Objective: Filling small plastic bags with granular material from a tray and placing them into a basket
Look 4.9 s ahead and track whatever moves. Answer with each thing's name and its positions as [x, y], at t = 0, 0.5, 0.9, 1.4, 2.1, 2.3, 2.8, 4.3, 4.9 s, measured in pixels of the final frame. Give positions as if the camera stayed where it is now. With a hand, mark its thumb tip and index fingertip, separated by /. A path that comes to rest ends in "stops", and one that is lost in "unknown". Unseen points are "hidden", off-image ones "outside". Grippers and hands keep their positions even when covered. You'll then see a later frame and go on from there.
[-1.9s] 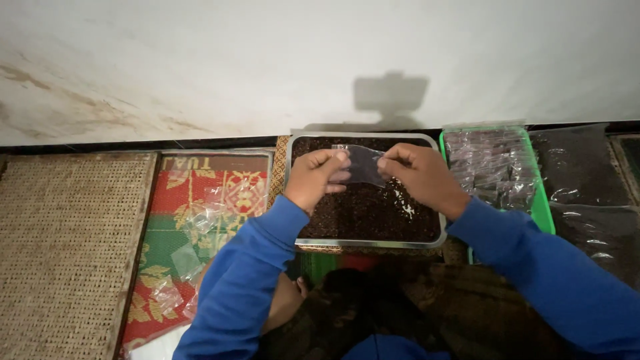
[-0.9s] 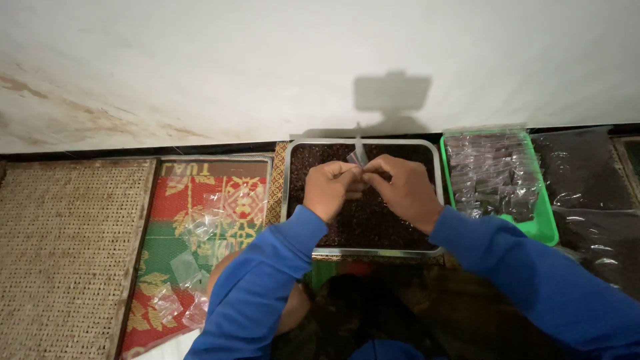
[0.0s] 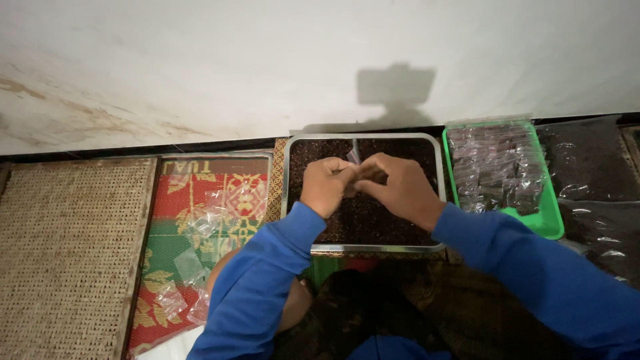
small clear plastic zip bag: [354, 157] [359, 166] [357, 163] [359, 166] [362, 157] [370, 157] [369, 158] [362, 158] [362, 168]
left hand: [356, 167]/[355, 167] [363, 172]/[368, 172] [364, 167]/[369, 171] [360, 166]/[364, 170] [359, 169]/[363, 170] [362, 167]/[364, 169] [360, 167]/[369, 170] [365, 164]/[363, 171] [355, 173]/[354, 174]
right hand: [356, 177]/[359, 171] [375, 163]/[369, 170] [372, 165]/[365, 168] [369, 165]/[365, 172] [366, 170]/[363, 177] [364, 168]/[362, 173] [369, 168]/[363, 177] [372, 164]/[371, 166] [374, 166]/[380, 174]

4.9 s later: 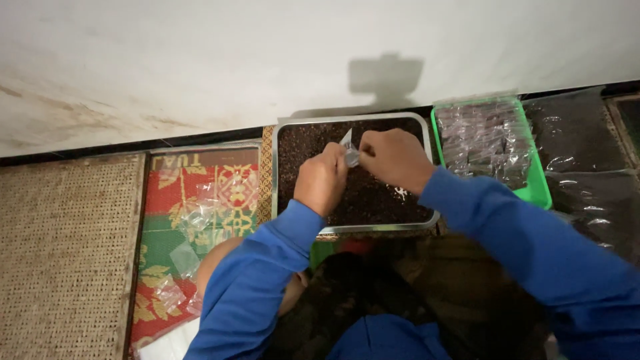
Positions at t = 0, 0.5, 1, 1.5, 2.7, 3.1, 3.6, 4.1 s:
small clear plastic zip bag: [349, 151] [349, 158] [351, 155] [358, 163] [360, 158] stops
left hand: [342, 157]/[342, 158] [334, 153]/[337, 153] [339, 150]/[341, 146] [348, 157]/[350, 156] [349, 151]/[355, 145] [350, 153]/[353, 149] [354, 157]/[358, 153] [355, 157]/[357, 153]
right hand: [361, 147]/[367, 156] [375, 221]/[380, 180] [376, 190]/[373, 182] [372, 157]/[368, 150] [372, 198]/[359, 183] [378, 166]/[373, 155] [375, 153]/[363, 144] [376, 154]/[358, 133]

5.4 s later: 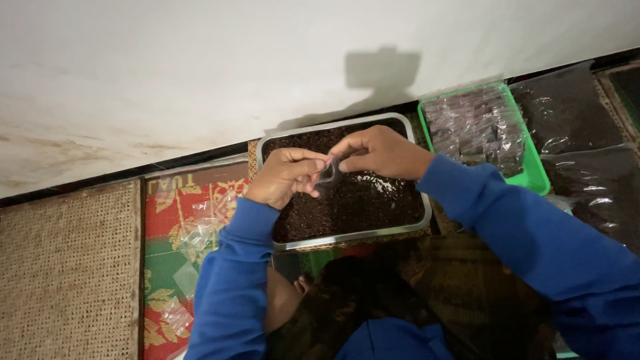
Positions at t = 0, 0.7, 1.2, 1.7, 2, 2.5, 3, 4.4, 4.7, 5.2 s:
small clear plastic zip bag: [328, 172] [330, 152] [333, 150] [327, 147] [321, 146] [315, 147] [323, 144] [501, 160] [493, 181] [481, 172]
left hand: [324, 166]/[329, 159] [327, 152]/[327, 151] [346, 164]/[343, 151] [311, 136]/[320, 144] [299, 135]/[309, 144] [304, 136]/[302, 137] [330, 142]/[323, 136] [294, 175]/[295, 158] [260, 183]/[262, 168] [265, 180]/[267, 166]
right hand: [340, 167]/[330, 159] [338, 142]/[334, 134] [344, 131]/[339, 133] [346, 137]/[345, 138] [337, 136]/[338, 140] [329, 140]/[330, 140] [340, 138]/[339, 137] [522, 153]/[516, 155] [515, 188]/[505, 181] [491, 176]/[486, 171]

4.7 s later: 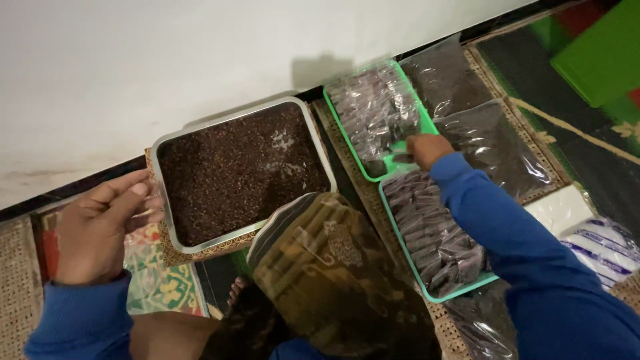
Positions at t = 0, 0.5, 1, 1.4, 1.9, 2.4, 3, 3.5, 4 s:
small clear plastic zip bag: [402, 152] [394, 147] [400, 135] [394, 155] [396, 155] [400, 151] hidden hidden hidden
left hand: [144, 188]/[147, 172] [152, 184]/[155, 170] [147, 182]/[150, 168] [163, 165]/[164, 153] [144, 174]/[148, 162] [106, 176]/[108, 165] [168, 269]/[151, 266] [185, 302]/[158, 301] [190, 305]/[141, 320]
right hand: [419, 155]/[411, 150] [402, 148]/[398, 145] [401, 138]/[402, 124] [397, 160]/[397, 155] [393, 160]/[396, 153] [400, 158]/[404, 146] [274, 141]/[264, 124] [303, 191]/[295, 174] [307, 188]/[297, 174]

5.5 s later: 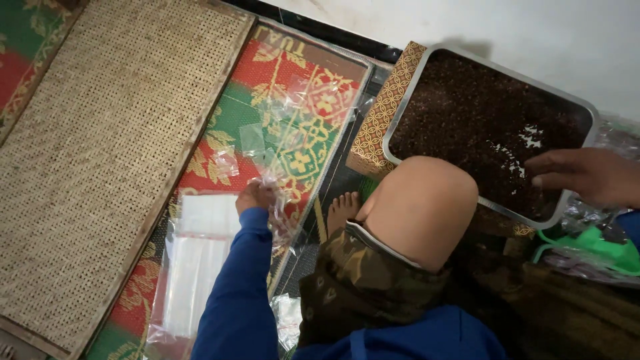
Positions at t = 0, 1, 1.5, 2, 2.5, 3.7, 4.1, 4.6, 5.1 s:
small clear plastic zip bag: [270, 190] [351, 87] [537, 93] [518, 91] [533, 80] [556, 91] [543, 86] [508, 98] [538, 99]
left hand: [268, 188]/[265, 190] [347, 70]/[347, 72] [561, 58]/[557, 62] [518, 56]/[510, 61] [517, 83]/[514, 67] [552, 105]/[551, 97] [533, 97]/[531, 98] [513, 82]/[512, 81] [548, 104]/[536, 99]
right hand: [535, 182]/[527, 165] [537, 142]/[520, 121] [580, 96]/[568, 83] [564, 87]/[555, 87] [572, 80]/[570, 85] [559, 89]/[546, 89] [541, 83]/[531, 87] [533, 84]/[519, 93] [547, 91]/[536, 105]

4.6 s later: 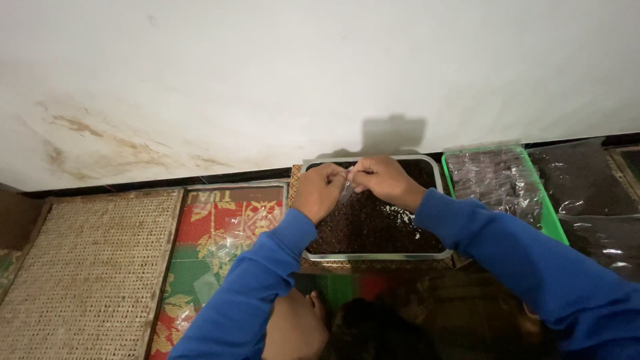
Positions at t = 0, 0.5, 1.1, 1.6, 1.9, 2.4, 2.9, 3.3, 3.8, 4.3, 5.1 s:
small clear plastic zip bag: [347, 186] [361, 181] [367, 198] [361, 195] [356, 187] [362, 189] [371, 188] [367, 186] [371, 187] [375, 195] [372, 199]
left hand: [344, 176]/[347, 173] [366, 182]/[363, 180] [361, 184]/[363, 186] [358, 186]/[359, 184] [347, 176]/[349, 179] [350, 178]/[350, 183] [356, 178]/[354, 183] [358, 178]/[354, 182] [366, 181]/[364, 184] stops
right hand: [350, 175]/[350, 181] [361, 175]/[363, 184] [366, 185]/[371, 191] [364, 191]/[375, 189] [386, 219]/[389, 211] [381, 235]/[375, 218] [385, 222]/[380, 216] [389, 181]/[386, 176] [378, 181]/[375, 172] [377, 187]/[369, 173] [380, 187]/[377, 189]

